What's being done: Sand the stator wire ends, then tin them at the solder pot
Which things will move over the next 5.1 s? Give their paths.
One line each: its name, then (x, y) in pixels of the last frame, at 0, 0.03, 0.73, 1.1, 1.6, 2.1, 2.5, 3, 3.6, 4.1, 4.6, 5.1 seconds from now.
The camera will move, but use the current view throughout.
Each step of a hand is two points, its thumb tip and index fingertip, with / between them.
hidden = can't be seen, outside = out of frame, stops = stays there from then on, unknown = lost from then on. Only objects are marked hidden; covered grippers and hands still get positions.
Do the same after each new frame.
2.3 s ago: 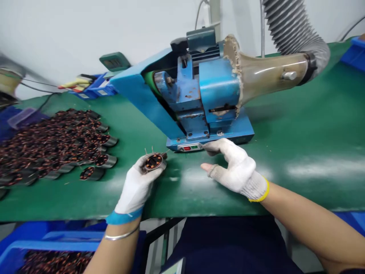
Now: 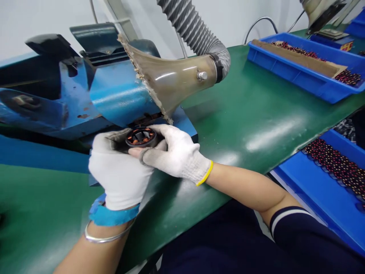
copper-wound stator: (141, 139) (140, 137) (146, 156) (135, 160) (146, 148) (144, 133) (154, 162) (151, 148) (146, 133) (153, 134) (154, 163) (155, 156)
left hand: (159, 140)/(127, 134) (160, 139)/(128, 133) (166, 149)/(129, 148) (162, 162)/(125, 146) (169, 147)/(141, 137) (165, 136)/(146, 130) (174, 153)/(146, 152) (172, 149)/(153, 140) (165, 132)/(156, 127) (172, 135)/(160, 127) (175, 157)/(152, 150) (172, 158)/(151, 144)
right hand: (121, 161)/(135, 141) (123, 157)/(135, 141) (139, 173)/(139, 142) (135, 186)/(138, 145) (129, 163)/(144, 136) unknown

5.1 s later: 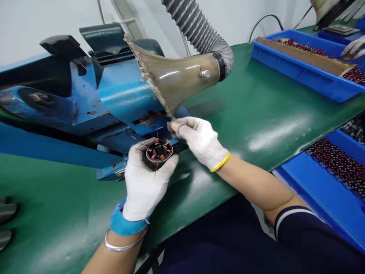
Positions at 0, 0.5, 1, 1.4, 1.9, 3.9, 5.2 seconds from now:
copper-wound stator: (159, 153) (149, 136) (145, 134) (144, 131) (145, 131) hidden hidden
copper-wound stator: hidden hidden hidden hidden hidden (42, 179) (151, 131)
left hand: (175, 155)/(155, 141) (164, 133)/(154, 126) (159, 135)/(149, 127) (161, 131)/(151, 128) (162, 129)/(151, 128) (53, 163)/(46, 170) (166, 131)/(146, 130)
right hand: (160, 127)/(166, 128) (142, 133)/(141, 131) (137, 138)/(145, 127) (137, 131)/(143, 130) (145, 127)/(144, 128) (157, 170)/(148, 163) (125, 149)/(146, 137)

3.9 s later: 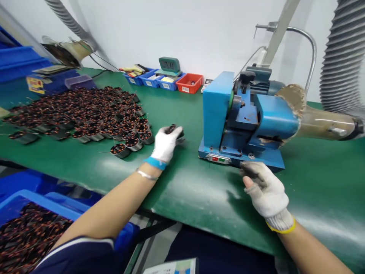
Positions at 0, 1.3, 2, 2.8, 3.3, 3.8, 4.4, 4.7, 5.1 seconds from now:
copper-wound stator: (174, 132) (262, 149) (257, 151) (245, 164) (245, 162) (247, 168) (246, 168) (253, 159) (259, 148)
left hand: (184, 127)/(176, 128) (270, 155)/(252, 144) (272, 157)/(251, 144) (250, 180)/(246, 152) (250, 173)/(241, 149) (260, 173)/(246, 160) (257, 175)/(244, 157) (259, 169)/(251, 148) (267, 155)/(253, 139)
right hand: (243, 177)/(241, 167) (255, 155)/(255, 150) (248, 152)/(249, 147) (251, 172)/(245, 153) (251, 171)/(252, 166) (257, 164)/(260, 164) (267, 152)/(269, 154) (247, 164)/(252, 149) (256, 148)/(255, 146)

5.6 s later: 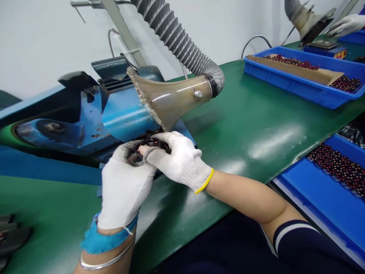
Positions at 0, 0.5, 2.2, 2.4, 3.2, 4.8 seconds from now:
copper-wound stator: (144, 149) (145, 149) (140, 182) (140, 174) (138, 150) hidden
left hand: (155, 153)/(148, 143) (157, 154)/(148, 142) (158, 176)/(130, 170) unknown
right hand: (136, 152)/(142, 147) (130, 152)/(144, 144) (152, 172)/(151, 170) (155, 151)/(157, 154) (113, 162)/(140, 161) (162, 204)/(159, 191)

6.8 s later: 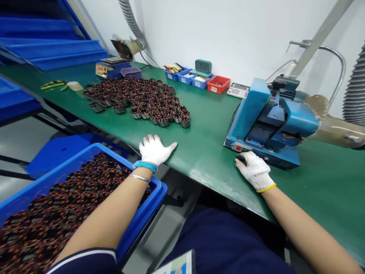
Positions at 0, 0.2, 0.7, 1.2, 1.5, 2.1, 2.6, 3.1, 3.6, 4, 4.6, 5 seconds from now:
pile of copper-wound stators: (139, 100) (139, 100) (139, 100) (139, 100) (139, 100) (139, 100) (137, 91) (125, 90) (119, 88) (117, 88) (114, 90) (117, 90)
left hand: (175, 142)/(156, 136) (173, 141)/(158, 137) (169, 140)/(153, 138) (173, 140)/(157, 136) (173, 140)/(158, 136) (170, 127)/(137, 123) (163, 123)/(128, 117) (145, 115)/(111, 109) (141, 109)/(110, 106) (140, 109)/(110, 106) (143, 103)/(118, 105) (152, 109)/(131, 108)
right hand: (238, 160)/(239, 156) (238, 158)/(236, 155) (235, 159)/(233, 154) (238, 159)/(238, 153) (234, 160)/(234, 155) (194, 162)/(201, 140) (175, 132)/(186, 107) (151, 118)/(171, 100) (145, 108)/(162, 90) (142, 101)/(158, 84) (164, 115)/(177, 103) (164, 95)/(179, 87)

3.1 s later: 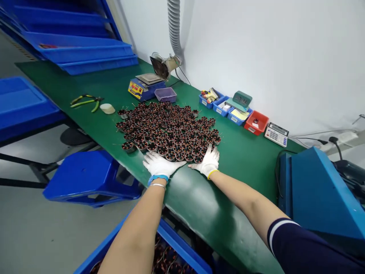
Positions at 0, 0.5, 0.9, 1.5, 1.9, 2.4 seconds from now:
pile of copper-wound stators: (167, 131) (158, 124) (154, 121) stops
copper-wound stator: hidden (216, 139) (216, 139) (216, 139) (216, 126) (219, 120)
left hand: (182, 160)/(149, 151) (177, 151)/(147, 144) (176, 150)/(147, 144) (179, 142)/(154, 141) (190, 154)/(168, 149) (212, 204)/(198, 185)
right hand: (189, 167)/(210, 146) (181, 148)/(200, 129) (177, 137)/(195, 120) (201, 162)/(215, 148) (200, 132)/(216, 125) (211, 138)/(226, 132)

